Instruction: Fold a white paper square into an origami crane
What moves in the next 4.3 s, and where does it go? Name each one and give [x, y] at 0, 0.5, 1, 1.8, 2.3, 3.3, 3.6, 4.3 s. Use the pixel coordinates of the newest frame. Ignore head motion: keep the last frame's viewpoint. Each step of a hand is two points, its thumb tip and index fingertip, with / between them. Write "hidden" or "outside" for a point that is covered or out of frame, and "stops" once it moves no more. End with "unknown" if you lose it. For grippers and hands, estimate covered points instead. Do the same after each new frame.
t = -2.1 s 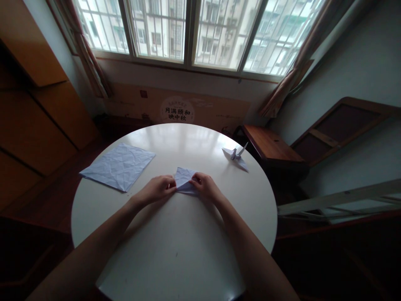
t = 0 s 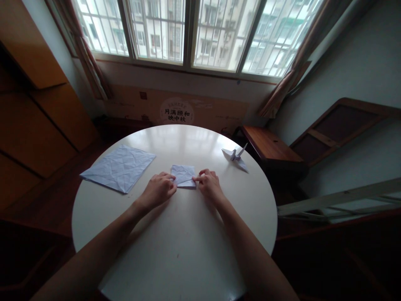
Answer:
small folded white origami paper: [184, 177] [183, 174] [183, 175] [182, 179] [184, 180] [185, 180] [185, 180] [188, 188]
left hand: [176, 186]/[173, 193] [175, 182]/[178, 177] [179, 189]/[186, 180] [178, 186]/[182, 181] [179, 188]/[186, 183] [180, 190]/[187, 185] [180, 190]/[187, 185] [184, 204]/[184, 195]
right hand: [197, 180]/[192, 179] [192, 181]/[187, 183] [192, 181]/[186, 180] [191, 180]/[187, 179] [192, 179]/[189, 176] [190, 183]/[187, 179] [190, 183]/[187, 180] [200, 181]/[189, 179]

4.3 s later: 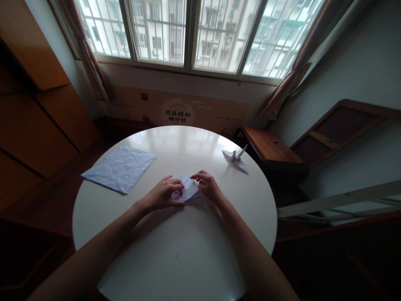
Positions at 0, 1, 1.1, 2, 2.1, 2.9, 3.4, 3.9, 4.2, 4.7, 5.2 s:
left hand: [184, 205]/[183, 196] [181, 197]/[188, 188] [179, 195]/[187, 188] [179, 183]/[179, 188] [178, 184]/[179, 186] [176, 186]/[184, 185] [174, 189]/[184, 187] [176, 189]/[185, 186] stops
right hand: [200, 182]/[189, 180] [200, 183]/[191, 184] [200, 184]/[191, 186] [192, 186]/[192, 186] stops

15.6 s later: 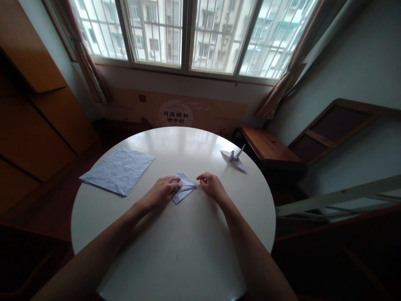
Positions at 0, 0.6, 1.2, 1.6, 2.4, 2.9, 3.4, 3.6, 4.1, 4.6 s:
small folded white origami paper: [183, 187] [183, 187] [180, 184] [187, 192] stops
left hand: [178, 189]/[184, 186] [175, 189]/[183, 185] [175, 186]/[181, 182] [183, 196]/[187, 189] [184, 206]/[189, 195] [185, 206]/[189, 196] [185, 205]/[189, 196] [185, 205]/[189, 197] [183, 197]/[189, 197] [185, 208]/[189, 196]
right hand: [201, 181]/[195, 180] [202, 183]/[194, 185] [190, 187]/[183, 183] [191, 186]/[186, 184] stops

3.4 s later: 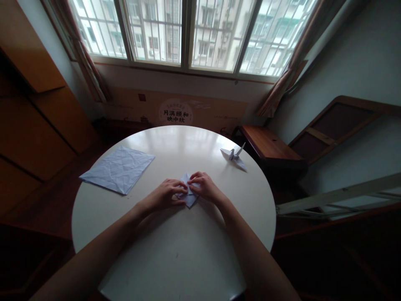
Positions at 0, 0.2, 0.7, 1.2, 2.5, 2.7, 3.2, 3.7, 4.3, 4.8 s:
small folded white origami paper: [189, 191] [188, 192] [188, 191] [188, 191] [187, 185] [187, 186] [186, 184] stops
left hand: [185, 204]/[189, 195] [185, 204]/[189, 195] [183, 196]/[189, 195] [185, 207]/[189, 195] [188, 198]/[189, 197] [185, 197]/[191, 194] [181, 191]/[184, 193] [182, 191]/[187, 189] [183, 190]/[188, 183] [183, 199]/[190, 183]
right hand: [189, 186]/[186, 184] [190, 186]/[186, 184] [190, 186]/[186, 184] [190, 186]/[186, 184] [189, 186]/[186, 186] [188, 185]/[187, 187] [189, 196]/[189, 192] [189, 191]/[190, 192] [182, 189]/[188, 188] [187, 190]/[187, 189]

